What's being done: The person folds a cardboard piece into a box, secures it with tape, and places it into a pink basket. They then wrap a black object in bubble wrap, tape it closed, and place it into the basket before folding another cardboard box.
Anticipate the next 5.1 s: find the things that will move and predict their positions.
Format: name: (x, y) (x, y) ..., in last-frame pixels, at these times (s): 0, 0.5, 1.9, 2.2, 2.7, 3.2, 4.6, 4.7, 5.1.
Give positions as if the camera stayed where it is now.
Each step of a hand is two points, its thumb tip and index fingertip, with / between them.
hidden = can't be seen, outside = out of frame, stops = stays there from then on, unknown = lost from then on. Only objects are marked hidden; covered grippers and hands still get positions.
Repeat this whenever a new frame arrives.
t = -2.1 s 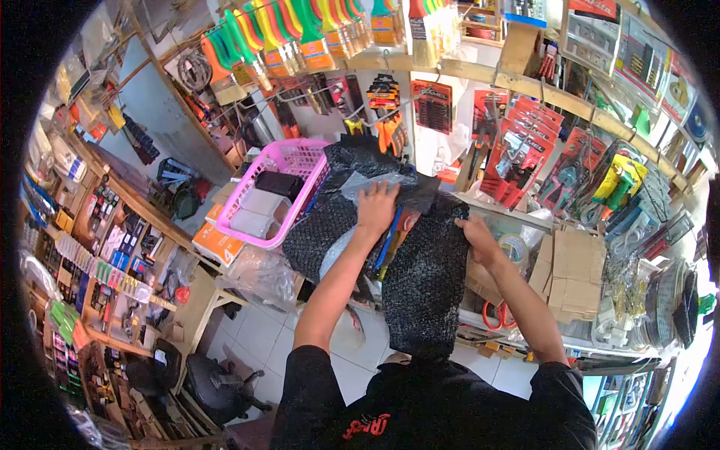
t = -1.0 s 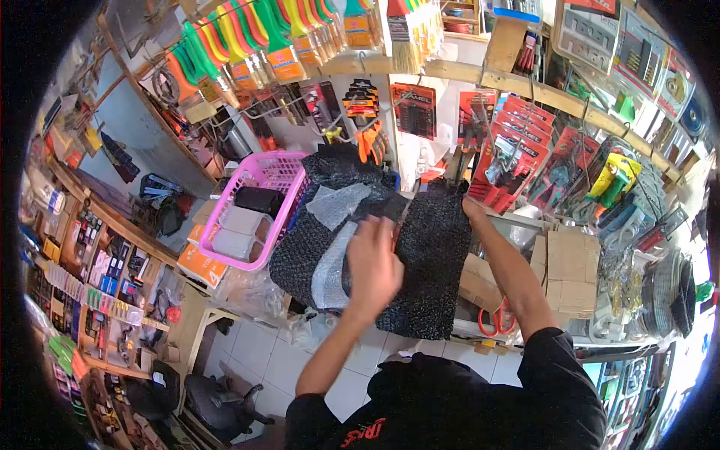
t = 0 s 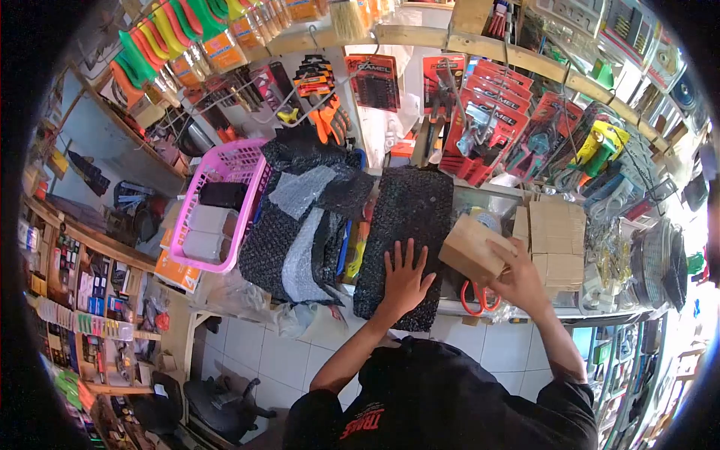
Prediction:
black bubble wrap sheet: (407, 238) (399, 256) (404, 274) (405, 270) (402, 271) (413, 235) (423, 233) stops
small cardboard box: (475, 249) (439, 238) (414, 247) (412, 240) (411, 241) (409, 257) hidden hidden hidden
left hand: (433, 274)/(424, 247) (378, 311)/(358, 303) (392, 317)/(394, 329) (394, 315)/(400, 321) (394, 322)/(396, 328) (398, 309)/(400, 327) (404, 246)/(397, 230) (404, 242)/(398, 230) (407, 240)/(395, 233)
right hand: (488, 281)/(490, 242) (451, 275)/(454, 234) (435, 272)/(423, 240) (434, 270)/(424, 234) (435, 270)/(422, 236) (437, 287)/(421, 253) (436, 261)/(434, 236) (434, 259)/(434, 236) (436, 247)/(443, 240)

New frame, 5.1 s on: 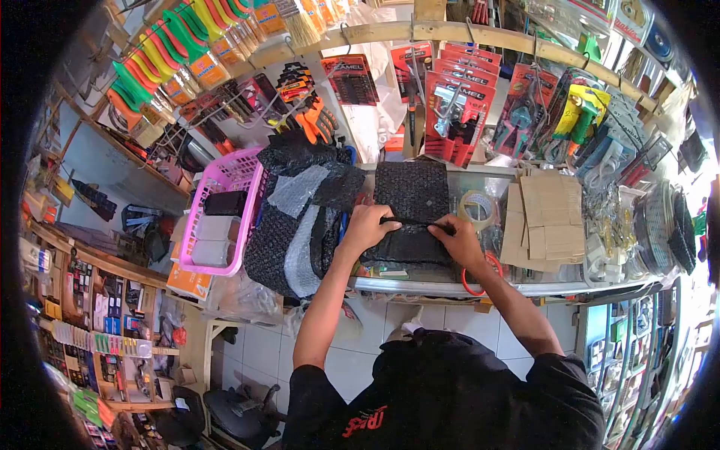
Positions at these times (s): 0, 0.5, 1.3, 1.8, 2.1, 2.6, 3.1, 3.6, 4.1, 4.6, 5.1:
left hand: (401, 226)/(389, 220) (399, 229)/(388, 231) (429, 252)/(426, 230) (432, 276)/(418, 226) (429, 275)/(418, 226) (427, 272)/(416, 225) (416, 274)/(397, 227) (414, 251)/(398, 218) (416, 238)/(405, 223) (422, 268)/(414, 218) (421, 268)/(414, 218)
right hand: (429, 230)/(436, 223) (432, 226)/(440, 222) (430, 224)/(440, 226) (431, 224)/(441, 229) (433, 224)/(444, 228) (431, 274)/(424, 247) (432, 273)/(427, 244) (429, 249)/(428, 230) (425, 234)/(435, 218) (424, 236)/(435, 218) (422, 240)/(426, 206)

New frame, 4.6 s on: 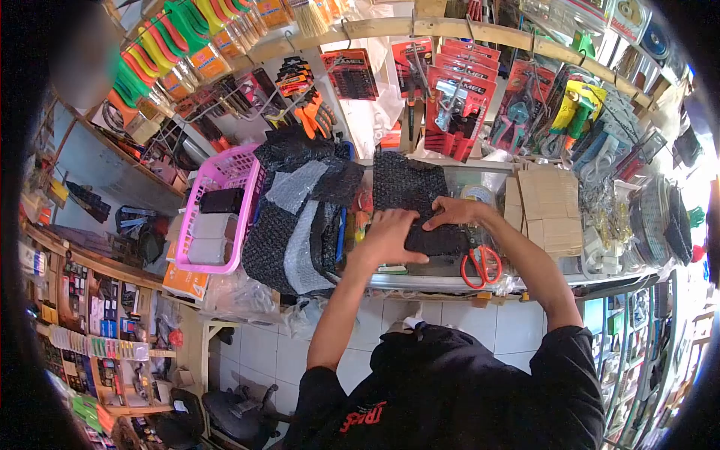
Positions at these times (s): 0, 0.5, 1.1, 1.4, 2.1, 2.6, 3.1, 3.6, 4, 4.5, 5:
black bubble wrap sheet: (416, 208) (411, 208) (409, 219) (412, 221) (403, 217) (398, 237) (400, 233) (403, 224) stops
left hand: (423, 261)/(414, 212) (422, 262)/(414, 212) (417, 270)/(408, 232) (413, 261)/(406, 225) (401, 192)/(404, 192) (414, 219)/(424, 209) (405, 185)/(408, 173) (408, 269)/(398, 242) (407, 257)/(400, 234) (398, 227)/(390, 220) (410, 252)/(394, 203)
right hand: (424, 230)/(434, 213) (423, 234)/(426, 200) (429, 268)/(426, 240) (422, 283)/(411, 248) (423, 254)/(407, 211) (425, 275)/(406, 230) (427, 278)/(406, 235) (427, 274)/(407, 232) (420, 264)/(402, 214) (419, 257)/(404, 214) (413, 246)/(401, 202)

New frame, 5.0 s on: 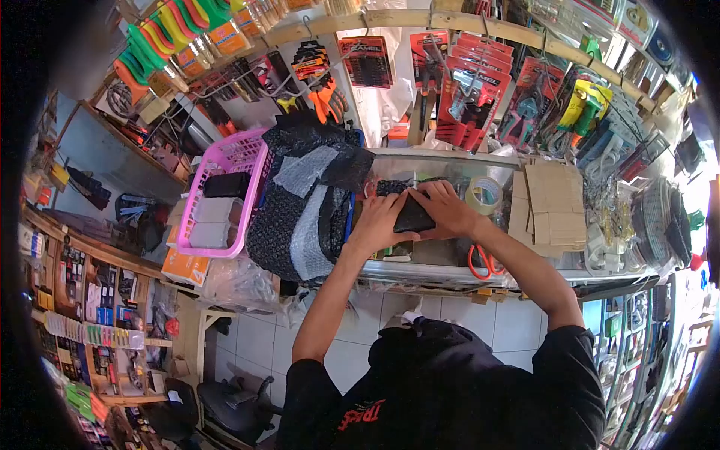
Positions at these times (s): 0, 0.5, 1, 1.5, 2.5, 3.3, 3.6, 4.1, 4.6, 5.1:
black bubble wrap sheet: (413, 214) (410, 238) (414, 238) (416, 242) (430, 250) (429, 247) (430, 248) (429, 251) (423, 225) (421, 222)
left hand: (419, 239)/(404, 190) (404, 207)/(386, 194) (397, 215)/(390, 213) (407, 219)/(397, 225) (402, 279)/(401, 275) (422, 275)/(422, 252) (423, 274)/(423, 259) (414, 277)/(423, 266) (405, 248)/(415, 237) (405, 252)/(412, 236)
right hand: (421, 233)/(411, 189) (429, 263)/(419, 222) (436, 266)/(425, 225) (442, 264)/(428, 224) (446, 295)/(448, 278) (450, 259)/(443, 244) (454, 256)/(446, 246) (456, 267)/(447, 259) (447, 248)/(438, 235) (445, 246)/(437, 236)

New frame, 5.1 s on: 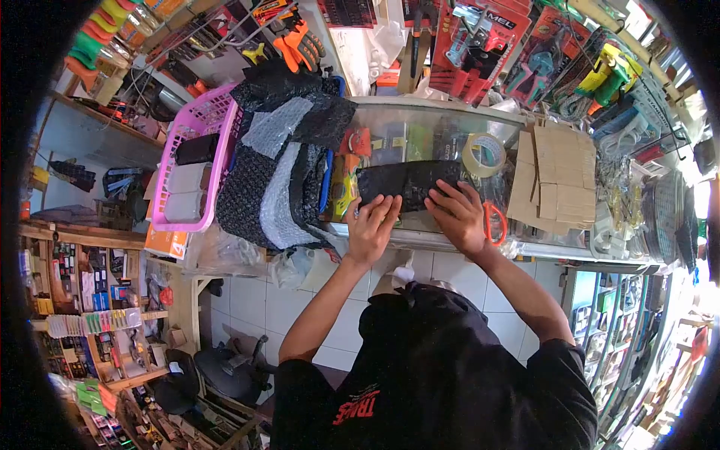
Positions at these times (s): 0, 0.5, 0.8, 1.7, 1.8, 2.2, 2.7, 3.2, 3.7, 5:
roll of clear packing tape: (483, 155) (483, 155) (483, 155) (483, 155) (483, 155) (485, 150) (492, 183) (517, 245) (516, 305) (561, 332)
left hand: (390, 218)/(398, 201) (406, 215)/(404, 197) (403, 215)/(402, 201) (399, 219)/(400, 204) (399, 218)/(400, 203) (401, 214)/(400, 196) (420, 213)/(415, 183) (521, 287)/(508, 197) (517, 352)/(542, 348) (546, 322)/(542, 313)
right hand: (437, 214)/(428, 202) (444, 196)/(441, 179) (420, 195)/(418, 184) (453, 187)/(448, 154) (474, 170)/(472, 145) (484, 167)/(480, 156) (508, 220)/(508, 201) (516, 282)/(520, 263) (524, 320)/(520, 320) (536, 370)/(540, 356)

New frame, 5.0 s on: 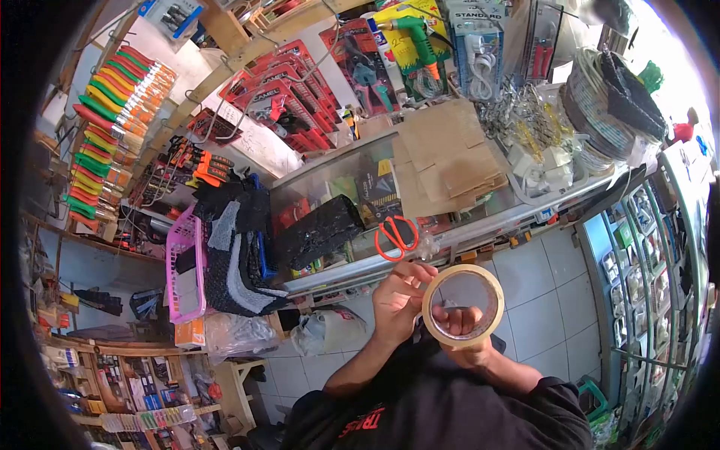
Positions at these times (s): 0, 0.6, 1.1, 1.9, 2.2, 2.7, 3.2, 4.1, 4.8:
roll of clear packing tape: (462, 305) (375, 276) (376, 318) (409, 355) (412, 355) (414, 358) (422, 367) (429, 362) (428, 364)
orange-handled scissors: (388, 229) (388, 229) (388, 229) (389, 254) (449, 273) (470, 348) (460, 353) (464, 346) (463, 345)
left hand: (424, 301)/(423, 293) (363, 265)/(356, 265) (381, 305)/(376, 304) (410, 333)/(410, 316) (412, 334)/(411, 332) (412, 339)/(408, 336) (417, 349)/(416, 344) (421, 342)/(419, 337) (416, 341)/(416, 307)
right hand: (457, 353)/(465, 337) (389, 273)/(385, 270) (406, 302)/(406, 278) (392, 248)/(393, 234) (448, 286)/(451, 258) (463, 367)/(469, 335) (454, 374)/(465, 341) (459, 366)/(471, 335) (464, 360)/(471, 332)

